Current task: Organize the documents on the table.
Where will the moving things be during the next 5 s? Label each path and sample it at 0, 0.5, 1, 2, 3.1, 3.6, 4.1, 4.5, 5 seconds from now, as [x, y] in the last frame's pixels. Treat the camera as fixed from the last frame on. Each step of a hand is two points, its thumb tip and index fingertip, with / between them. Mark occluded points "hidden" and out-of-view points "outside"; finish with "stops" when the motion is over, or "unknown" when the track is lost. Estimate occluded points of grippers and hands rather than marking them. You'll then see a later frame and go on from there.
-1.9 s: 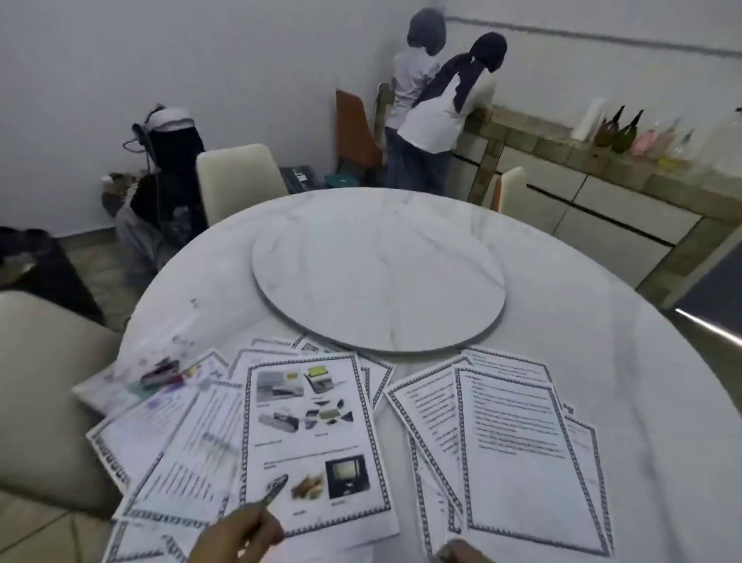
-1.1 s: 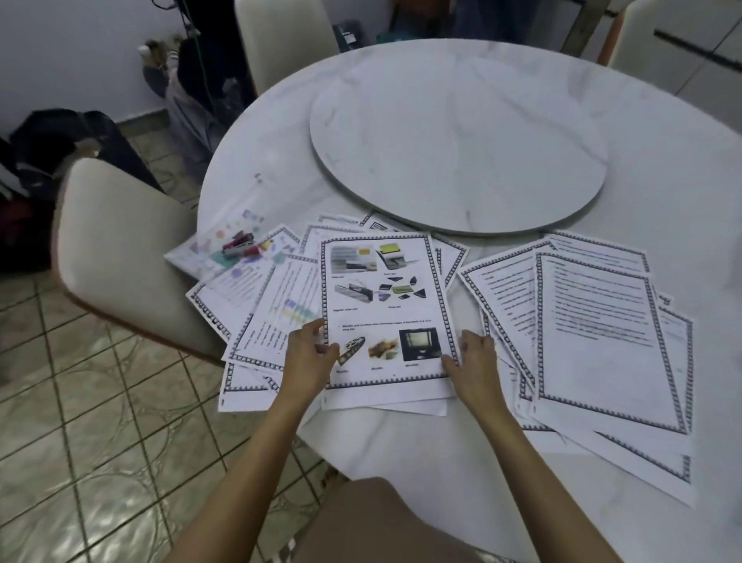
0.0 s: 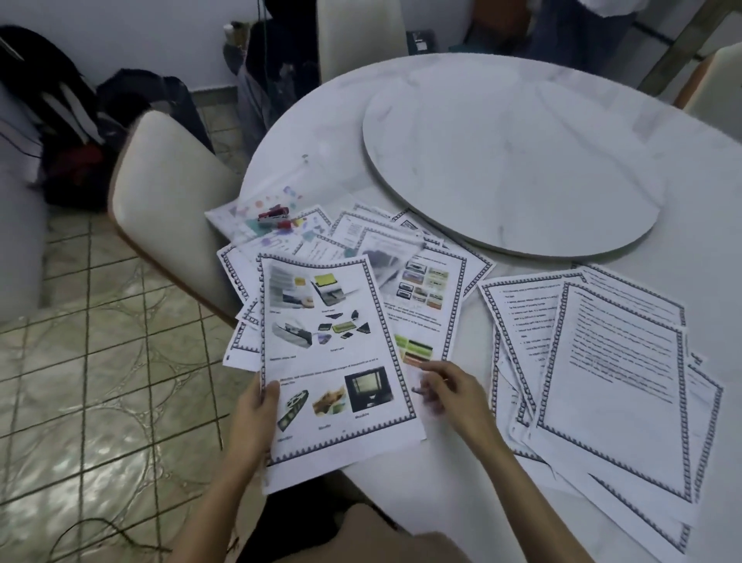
sheet with card reader and microfilm pictures: [333, 362] [276, 278] [308, 275] [319, 279] hidden hidden hidden hidden hidden
sheet with cassette and floppy disk pictures: [415, 319] [395, 314] [398, 319] [496, 320] [300, 276] [272, 261] [281, 267] [293, 272] [314, 264]
optical discs text sheet: hidden hidden hidden [388, 322] [381, 331] [369, 334] [383, 336] [488, 339] [565, 348]
left hand: [275, 377]/[284, 366] [222, 280]/[233, 282] [256, 264]/[266, 266] [266, 269]/[274, 260] [256, 273]/[261, 267] [233, 265]/[237, 258] [240, 272]/[244, 264] [253, 275]/[255, 268] [276, 267]/[277, 259]
right hand: [428, 371]/[419, 367] [437, 343]/[457, 333] [437, 342]/[451, 338] [569, 337]/[568, 338] [428, 320]/[444, 317] [428, 327]/[439, 322] [454, 330]/[456, 327] [599, 367]/[603, 360] [633, 430]/[640, 431]

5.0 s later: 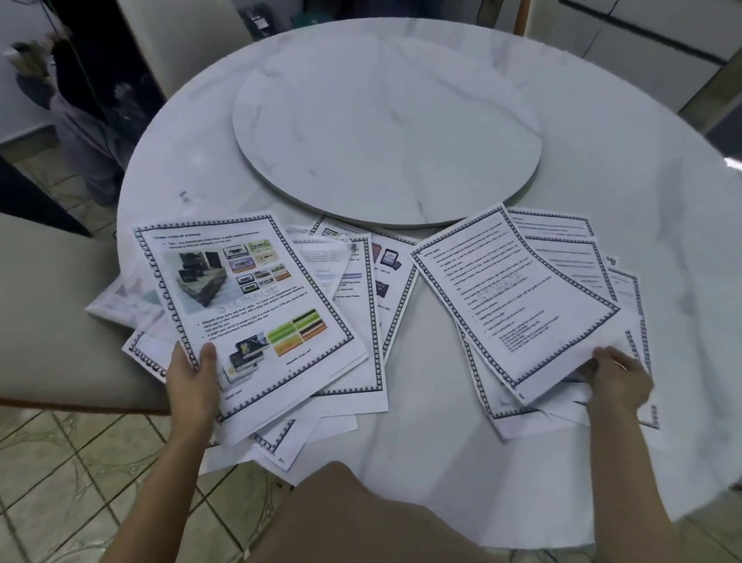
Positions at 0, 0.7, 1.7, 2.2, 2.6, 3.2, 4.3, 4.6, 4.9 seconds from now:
sheet with cassette and floppy disk pictures: [247, 319] [241, 318] [189, 323] [206, 322] [218, 324] [230, 353] hidden hidden hidden
optical discs text sheet: [516, 300] [488, 316] [488, 316] [488, 316] [488, 316] [488, 316] [483, 314] [478, 314] [487, 299]
sheet with blue table: [354, 319] [354, 319] [345, 329] [445, 308] [475, 300] [314, 323] [284, 355] stops
left hand: [205, 342]/[201, 330] [196, 339]/[193, 332] [142, 345]/[141, 331] [162, 344]/[157, 328] [174, 350]/[171, 335] [198, 351]/[219, 345] [222, 352]/[224, 345] [223, 353]/[225, 342] [219, 354]/[219, 339]
right hand: [593, 348]/[600, 349] [571, 410]/[580, 410] [386, 317]/[386, 324] [509, 308]/[512, 303] [537, 309]/[542, 305] [382, 307]/[377, 310] [528, 325]/[553, 313] [538, 315]/[539, 326] [548, 293]/[552, 291]

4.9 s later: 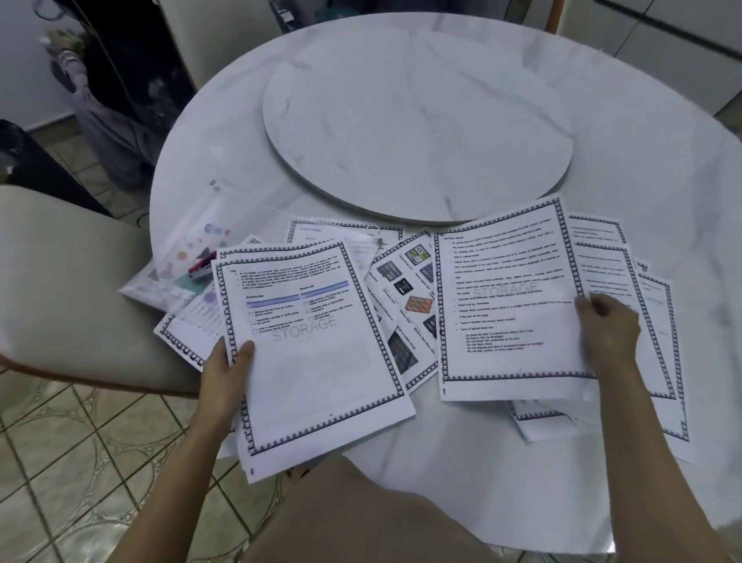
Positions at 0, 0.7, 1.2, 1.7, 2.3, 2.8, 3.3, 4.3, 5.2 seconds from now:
optical discs text sheet: [514, 300] [416, 298] [286, 350] [185, 311] [135, 257] [109, 209] [111, 209] [130, 274] [261, 319]
STORAGE sheet with short bullet list: [301, 402] [301, 402] [301, 402] [301, 402] [301, 402] [301, 402] [301, 402] [279, 339] [353, 244]
clear plastic pouch with colorful dots: [223, 241] [223, 241] [223, 241] [223, 241] [157, 219] [150, 168] [126, 134] [182, 158] [182, 158]
left hand: [248, 340]/[247, 326] [243, 338]/[244, 324] [231, 338]/[226, 321] [128, 311]/[121, 295] [74, 255]/[69, 244] [48, 210]/[51, 199] [53, 208]/[58, 197] [64, 277]/[62, 266] [232, 301]/[235, 290]
right hand: [580, 296]/[583, 294] [481, 284]/[477, 292] [368, 319]/[365, 318] [350, 301]/[346, 309] [276, 331]/[287, 282] [278, 282]/[276, 241] [263, 237]/[255, 214] [336, 301]/[346, 281] [444, 259]/[440, 254]

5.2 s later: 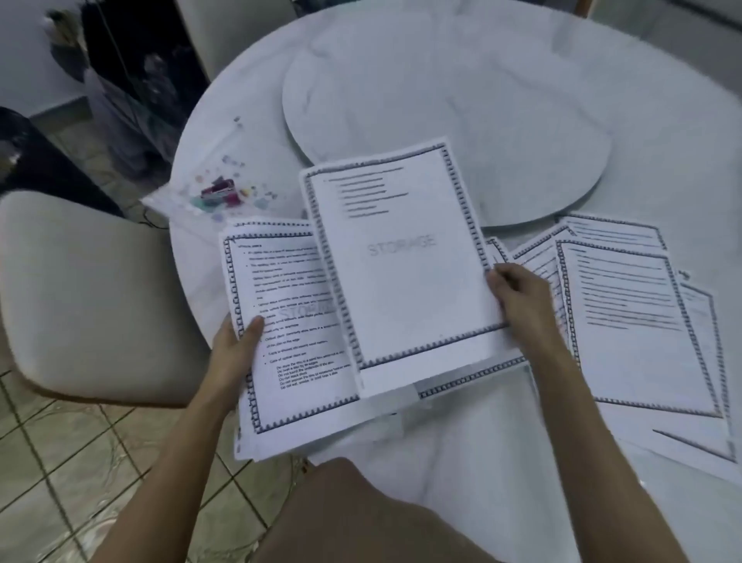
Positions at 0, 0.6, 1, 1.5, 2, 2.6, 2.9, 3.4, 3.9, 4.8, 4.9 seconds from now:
STORAGE sheet with short bullet list: [403, 265] [319, 327] [258, 303] [230, 288] [235, 295] [231, 284] [241, 277] [325, 289] [422, 303] stops
sheet with memory card pictures: [452, 324] [452, 324] [440, 318] [423, 322] [424, 324] [409, 328] [427, 417] stops
sheet with two server photos: hidden hidden [315, 423] [315, 423] [315, 423] [315, 423] [315, 423] [315, 423] [315, 423] [274, 363] [263, 365]
left hand: [263, 315]/[265, 302] [266, 320]/[265, 307] [203, 292]/[203, 281] [163, 291]/[159, 279] [173, 300]/[173, 289] [161, 299]/[159, 281] [168, 291]/[168, 276] [249, 299]/[257, 294] [239, 360]/[233, 349] [207, 356]/[215, 354] [196, 360]/[199, 357]
right hand: [486, 272]/[481, 266] [415, 317]/[411, 317] [424, 323]/[453, 302] [420, 331]/[429, 289] [425, 336]/[422, 294] [418, 338]/[398, 304] [383, 295]/[382, 282] [373, 297]/[364, 296] [460, 314]/[459, 312] stops

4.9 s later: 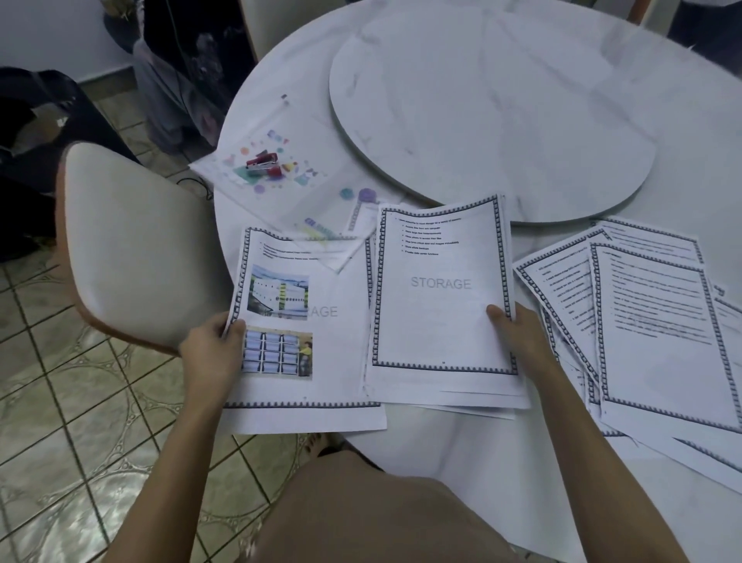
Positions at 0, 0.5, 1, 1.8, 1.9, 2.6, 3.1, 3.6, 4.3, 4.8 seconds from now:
optical discs text sheet: hidden hidden hidden hidden hidden hidden [353, 279] [402, 292] [384, 296] [350, 293]
STORAGE sheet with short bullet list: [443, 300] [454, 300] [475, 305] [470, 306] [469, 305] [439, 254] [430, 254] [507, 202] [480, 220] [428, 282]
sheet with two server photos: [304, 325] [209, 306] [254, 242] [295, 252] stops
left hand: [236, 317]/[237, 315] [140, 283]/[145, 287] [204, 230]/[209, 230] [239, 242]/[227, 230] [238, 242]/[220, 226] [363, 265]/[371, 257] [356, 284]/[356, 276] [346, 292]/[345, 281] [342, 290]/[333, 277] [341, 289]/[332, 279]
right hand: [490, 303]/[487, 302] [499, 307]/[498, 302] [519, 312]/[517, 312] [517, 313]/[517, 313] [516, 312]/[516, 311] [492, 279]/[492, 269] [486, 271]/[493, 294] [550, 229]/[544, 241] [528, 245]/[524, 253] [485, 292]/[483, 306]

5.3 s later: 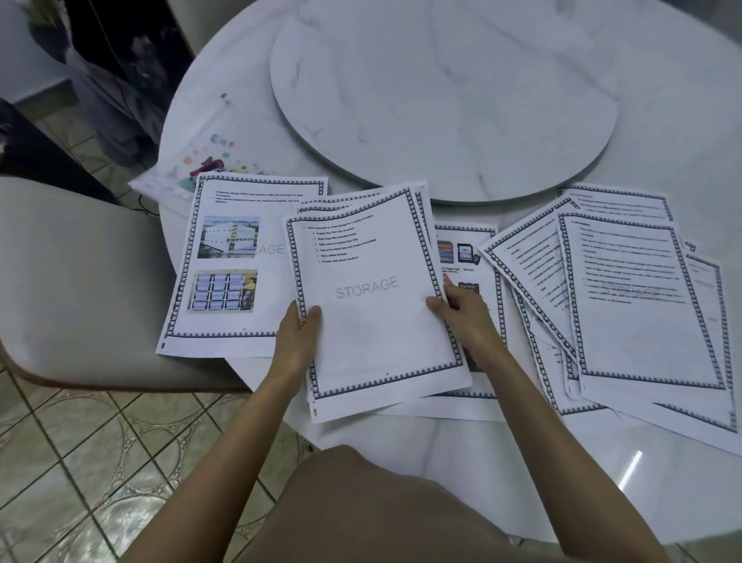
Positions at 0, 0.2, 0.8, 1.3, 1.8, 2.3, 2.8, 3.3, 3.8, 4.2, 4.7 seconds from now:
STORAGE sheet with short bullet list: [371, 300] [374, 303] [399, 295] [399, 298] [388, 304] [364, 302] [223, 263] [173, 250] [151, 237] [178, 236] [210, 225]
sheet with memory card pictures: [470, 290] [470, 290] [470, 290] [470, 290] [470, 290] [470, 290] [451, 326] [443, 330] [421, 335] [435, 331] [476, 347]
left hand: [314, 304]/[309, 293] [315, 309]/[314, 295] [316, 318]/[316, 308] [313, 320]/[311, 307] [322, 318]/[317, 308] [299, 318]/[297, 304] [172, 310]/[174, 297] [123, 303]/[118, 292] [105, 292]/[99, 280] [124, 282]/[124, 271] [159, 264]/[160, 253]
right hand: [429, 298]/[433, 303] [432, 301]/[431, 291] [463, 300]/[456, 293] [472, 299]/[470, 286] [461, 303]/[457, 289] [471, 304]/[465, 288] [440, 330]/[455, 289] [447, 338]/[458, 300] [378, 324]/[381, 289] [392, 306]/[406, 275] [443, 317]/[451, 293]

